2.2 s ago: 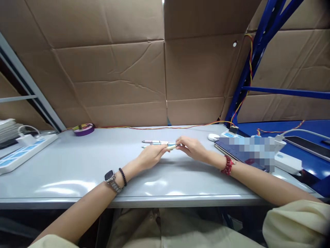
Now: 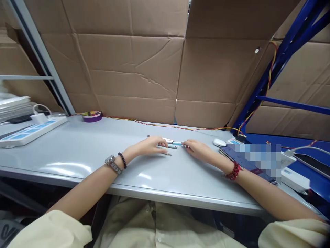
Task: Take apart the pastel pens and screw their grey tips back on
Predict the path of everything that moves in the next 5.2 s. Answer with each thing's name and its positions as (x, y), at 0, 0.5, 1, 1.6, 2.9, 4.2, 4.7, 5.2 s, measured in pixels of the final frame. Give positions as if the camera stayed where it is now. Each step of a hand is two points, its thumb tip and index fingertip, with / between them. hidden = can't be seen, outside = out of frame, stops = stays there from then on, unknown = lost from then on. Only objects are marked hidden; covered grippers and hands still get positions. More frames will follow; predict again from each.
pastel green pen: (167, 146) (163, 147) (163, 130) (164, 134) (167, 145) (168, 146) (166, 145) (156, 148)
grey pen tip: hidden hidden hidden hidden hidden hidden (180, 144) (181, 151)
left hand: (168, 151)/(167, 150) (162, 144)/(160, 145) (164, 132)/(164, 133) (164, 134)/(164, 139) (172, 147)/(177, 144) (172, 145)/(173, 151) (172, 146)/(178, 146) (164, 148)/(166, 149)
right hand: (188, 147)/(182, 148) (186, 147)/(184, 150) (185, 147)/(183, 148) (185, 149)/(182, 147) (181, 147)/(183, 148) (181, 149)/(181, 149) (182, 146)/(183, 146) (182, 150)/(182, 150)

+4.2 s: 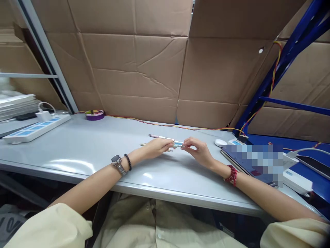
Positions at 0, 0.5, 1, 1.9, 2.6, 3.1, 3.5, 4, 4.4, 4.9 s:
pastel green pen: (170, 145) (169, 143) (158, 147) (160, 153) stops
pastel blue pen: (172, 141) (172, 141) (172, 141) (175, 140) (174, 133) (176, 142) (175, 145) (172, 145) (172, 146) (172, 148)
grey pen tip: hidden (181, 143) (182, 150) stops
left hand: (173, 144)/(174, 150) (174, 145)/(180, 145) (166, 147)/(168, 148) (168, 143)/(166, 146) (166, 129)/(169, 132) (179, 148)/(179, 150) (176, 151)/(176, 146) (174, 147)/(174, 144) (175, 148)/(177, 147) (177, 151)/(179, 148)
right hand: (182, 148)/(183, 148) (183, 146)/(184, 146) (183, 149)/(183, 149) (187, 140)/(186, 142) (186, 144)/(185, 143) (180, 156)/(180, 160) (186, 141)/(192, 153) (182, 146)/(181, 144) (183, 147)/(181, 146) (182, 149)/(180, 147)

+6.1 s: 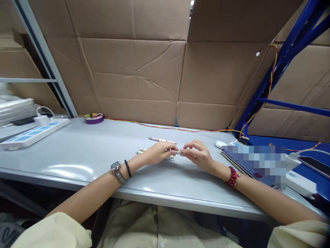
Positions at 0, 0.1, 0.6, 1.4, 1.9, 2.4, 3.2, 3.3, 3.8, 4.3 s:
pastel blue pen: (172, 152) (171, 153) (173, 147) (174, 145) (156, 146) (150, 147) stops
pastel pink pen: (162, 141) (162, 141) (162, 141) (162, 141) (162, 141) (165, 141) (177, 130) (171, 142) (152, 162) (149, 157)
grey pen tip: hidden hidden (182, 149) (184, 146) (188, 146) stops
grey pen tip: hidden hidden hidden hidden hidden hidden (192, 118) (181, 133) hidden hidden
left hand: (178, 151)/(179, 156) (177, 151)/(179, 156) (175, 153)/(178, 149) (171, 148)/(181, 147) (162, 145)/(162, 146) (160, 139)/(157, 142) (170, 154)/(173, 137) (163, 164)/(168, 146) (147, 167)/(154, 156) (140, 159)/(144, 160)
right hand: (182, 153)/(181, 152) (182, 153)/(181, 153) (183, 150)/(181, 150) (184, 148)/(184, 148) (191, 147)/(186, 148) (189, 141)/(182, 140) (167, 141)/(171, 133) (159, 154)/(163, 147) (162, 148)/(159, 163) (160, 152)/(165, 164)

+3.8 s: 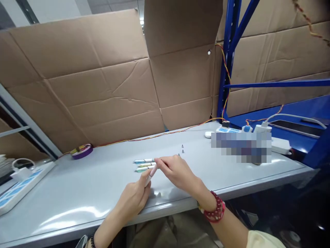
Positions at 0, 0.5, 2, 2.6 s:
pastel pink pen: (150, 176) (145, 172) (143, 179) (142, 178)
left hand: (149, 182)/(153, 169) (140, 177)/(144, 176) (145, 181)/(148, 175) (140, 179)/(149, 170)
right hand: (156, 159)/(158, 173) (155, 163)/(164, 173) (153, 174)/(149, 177) (152, 172)/(149, 174)

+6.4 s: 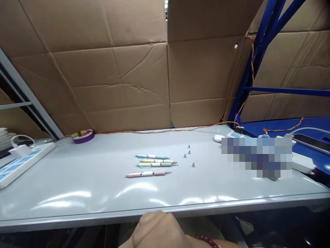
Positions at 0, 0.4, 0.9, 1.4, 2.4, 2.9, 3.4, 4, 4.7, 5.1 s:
pastel pink pen: (148, 174) (148, 174) (148, 174) (149, 179) (139, 180) (140, 179) (142, 181) (144, 180) stops
grey pen tip: (193, 165) hidden hidden hidden (161, 167) (161, 168) (160, 171) (162, 171) (164, 172) (164, 174)
right hand: outside (183, 160)/(171, 153) (195, 166)/(185, 162) (192, 171)/(178, 170) (164, 168)/(159, 167) (164, 167)/(159, 167) (162, 172)/(156, 172) (162, 175)/(157, 172) (161, 175)/(161, 177) (162, 176)/(165, 178)

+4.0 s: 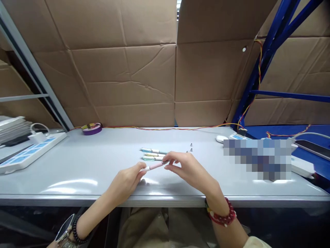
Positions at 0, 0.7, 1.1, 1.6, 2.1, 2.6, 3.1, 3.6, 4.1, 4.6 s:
pastel green pen: (153, 158) (153, 158) (153, 158) (153, 158) (153, 158) (153, 158) (153, 158) (153, 158) (153, 158) (161, 153)
pastel pink pen: (150, 167) (150, 169) (150, 170) (147, 162) (112, 167) (107, 172) (121, 161) (132, 153) stops
grey pen tip: (165, 163) (167, 163) (167, 166) (151, 172) (133, 179) (128, 182) (134, 159) (138, 142) stops
left hand: (142, 170)/(145, 172) (144, 171)/(145, 173) (144, 171)/(145, 172) (138, 166)/(136, 163) (91, 152)/(92, 162) (82, 154)/(84, 169) unknown
right hand: (165, 165)/(161, 163) (164, 165)/(164, 167) (166, 166)/(167, 169) (166, 160)/(170, 168) (172, 152)/(167, 158) (176, 148)/(169, 152) (199, 154)/(194, 147) (201, 148)/(198, 138) (245, 142)/(243, 139) (254, 137)/(281, 130)

